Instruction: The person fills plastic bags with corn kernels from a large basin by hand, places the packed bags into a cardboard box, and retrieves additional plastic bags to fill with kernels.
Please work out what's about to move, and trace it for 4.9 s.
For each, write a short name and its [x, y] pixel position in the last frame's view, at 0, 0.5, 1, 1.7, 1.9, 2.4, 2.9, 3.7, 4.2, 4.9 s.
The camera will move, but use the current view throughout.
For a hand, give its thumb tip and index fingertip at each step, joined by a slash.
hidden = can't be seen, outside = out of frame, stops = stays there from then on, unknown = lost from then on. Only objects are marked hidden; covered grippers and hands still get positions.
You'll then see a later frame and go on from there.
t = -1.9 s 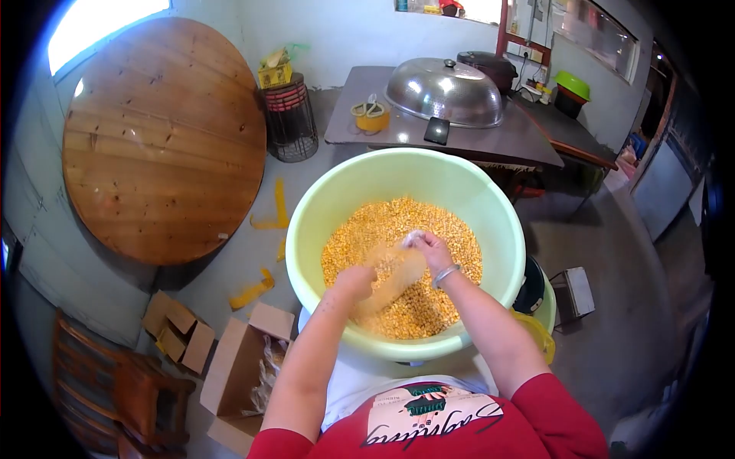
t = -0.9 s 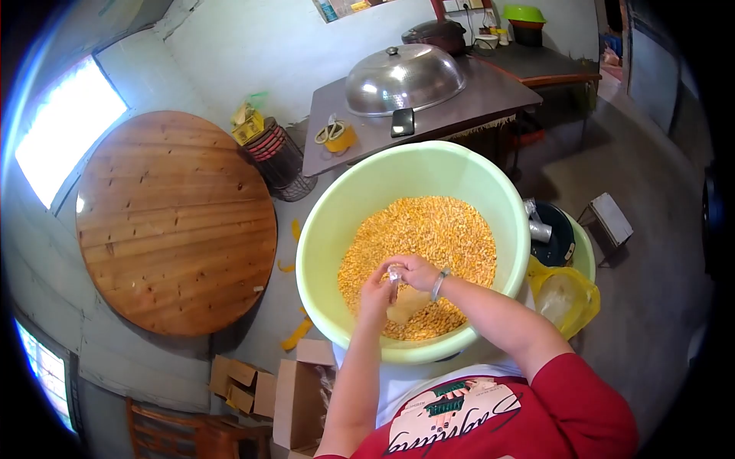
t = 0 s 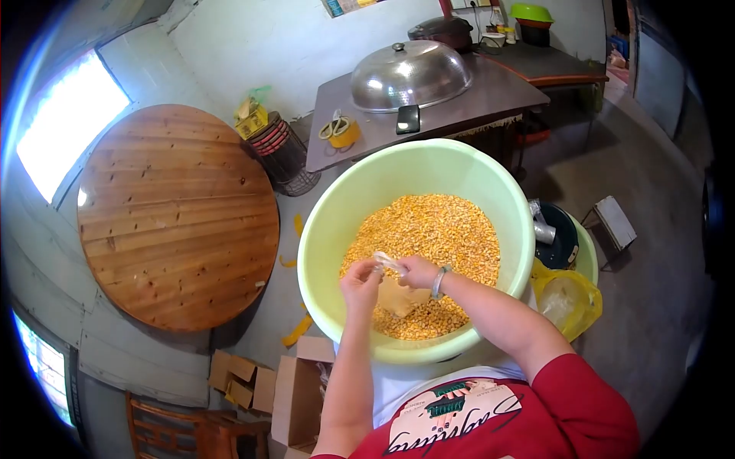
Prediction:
left hand: [376, 268]/[379, 264] [389, 285]/[382, 263] [397, 287]/[400, 282] [401, 282]/[403, 277] [404, 281]/[405, 276] [386, 268]/[383, 261] [377, 274]/[377, 270] [379, 265]/[377, 261] [403, 290]/[398, 281] [408, 280]/[407, 277]
right hand: [396, 279]/[393, 275] [387, 267]/[392, 283] [389, 275]/[397, 286] [403, 274]/[398, 270] [401, 270]/[401, 270] [393, 275]/[390, 272] [411, 261]/[416, 265] [404, 263]/[399, 260] [399, 264]/[402, 273] [396, 262]/[397, 268]

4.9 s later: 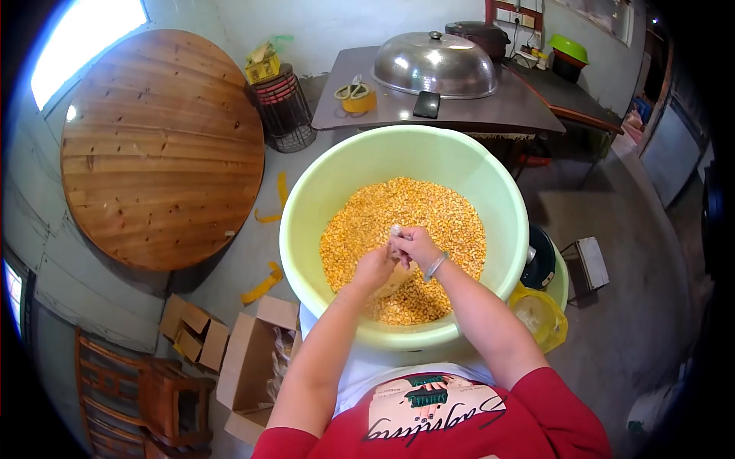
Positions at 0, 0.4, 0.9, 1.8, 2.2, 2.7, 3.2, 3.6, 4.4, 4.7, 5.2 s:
clear plastic bag filled with corn: [394, 277] [393, 273] [384, 282] [280, 241] [208, 302] [256, 355] [284, 369] [285, 370] [280, 368] [286, 357] [272, 357]
left hand: [395, 260]/[393, 258] [392, 253]/[394, 253] [391, 258]/[390, 262] [259, 191]/[266, 195] [184, 267]/[190, 273] [237, 343]/[239, 343] [276, 364]/[277, 363] [278, 367]/[278, 365] [275, 371]/[271, 365] [289, 363]/[291, 364] [283, 355]/[281, 348]
right hand: [392, 239]/[391, 245] [401, 250]/[391, 238] [396, 271]/[394, 271] [411, 259]/[406, 253] [405, 262]/[401, 258] [402, 267]/[397, 265] [398, 271]/[393, 269] [398, 270]/[395, 270] [396, 273]/[392, 272] [397, 275]/[393, 275] [393, 296]/[392, 295]

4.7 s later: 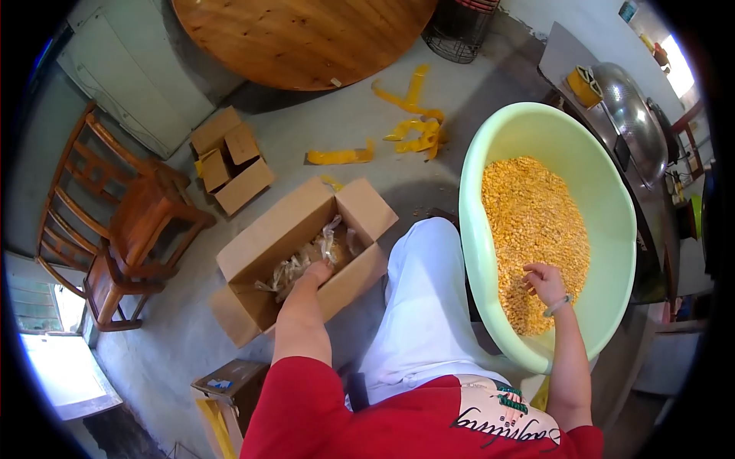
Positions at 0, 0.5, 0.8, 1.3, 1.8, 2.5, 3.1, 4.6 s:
left hand: [331, 266]/[329, 265] [362, 274]/[367, 265] [456, 277]/[469, 272] [535, 319]/[534, 300] [527, 321]/[522, 299] [532, 289]/[543, 275] [515, 277]/[516, 268] [543, 275]/[546, 239]
right hand: [531, 276]/[525, 271] [518, 293]/[514, 289] [509, 301]/[507, 295] [508, 316]/[500, 313] [578, 319]/[572, 311] [582, 353]/[582, 350] stops

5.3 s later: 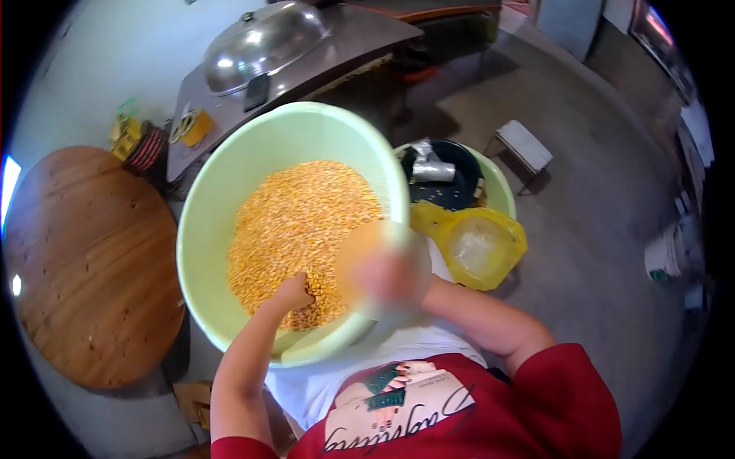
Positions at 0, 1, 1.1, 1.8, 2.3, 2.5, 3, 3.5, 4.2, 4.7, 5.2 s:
empty clear plastic bag: hidden hidden hidden hidden hidden [475, 250] [480, 227] [414, 199] [259, 227] [276, 254] [275, 257]
left hand: [309, 297]/[306, 282] [342, 288]/[338, 276] [343, 288]/[339, 277] [342, 284]/[338, 275] [340, 282]/[336, 274] [337, 281]/[333, 271] [336, 278]/[330, 269] [329, 268]/[305, 233] [237, 236]/[238, 231] [251, 240]/[255, 232] [254, 235]/[256, 237]
right hand: [365, 281]/[361, 279] [465, 267]/[469, 255] [458, 275]/[457, 266] [474, 249]/[481, 246] [463, 280]/[465, 278] [476, 273]/[479, 273] [507, 236]/[507, 234] [431, 174]/[424, 171] [275, 190]/[270, 187] [260, 235]/[252, 230] [258, 235]/[261, 236]

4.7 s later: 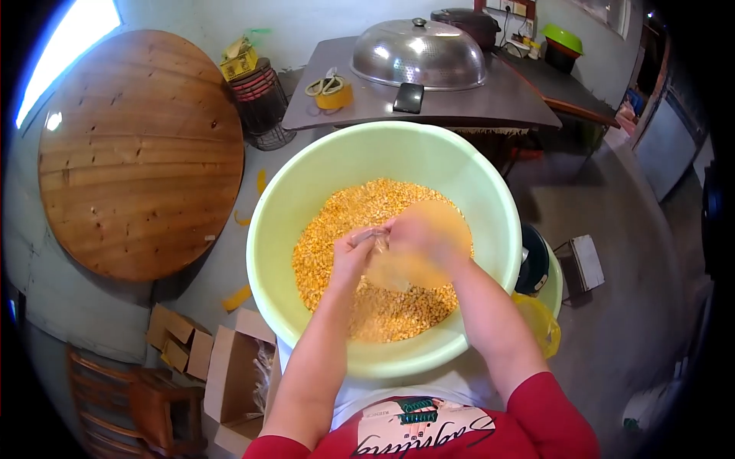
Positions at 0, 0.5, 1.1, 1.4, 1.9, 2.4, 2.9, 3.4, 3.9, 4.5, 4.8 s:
left hand: [374, 239]/[380, 233] [377, 235]/[377, 238] [371, 233]/[372, 229] [373, 235]/[374, 233] [373, 236]/[375, 235] [373, 237]/[373, 236] [355, 226]/[352, 223] [378, 233]/[377, 236] stops

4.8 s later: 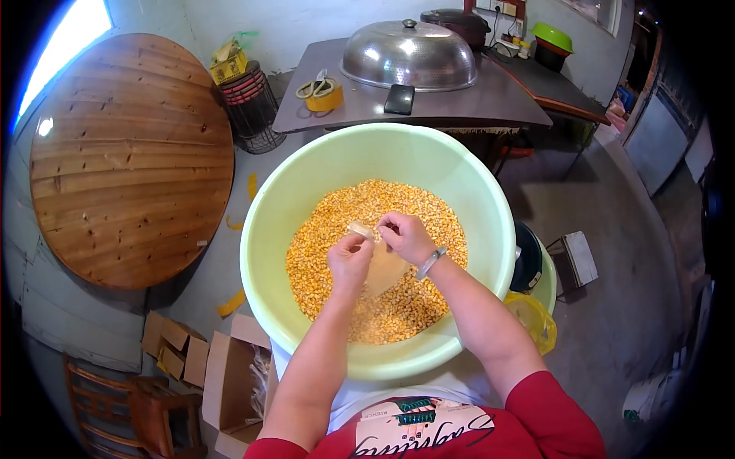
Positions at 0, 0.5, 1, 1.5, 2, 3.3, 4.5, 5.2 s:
empty clear plastic bag: [380, 263] [388, 267] [383, 271] [390, 272] [390, 267] [397, 259] [381, 254] [390, 250]
right hand: [381, 234]/[380, 233] [381, 233]/[383, 234] [381, 238]/[381, 237] [383, 234]/[383, 235] [379, 238]/[379, 239] [393, 218]/[389, 206] [388, 213]/[380, 206] [392, 209]/[392, 210]

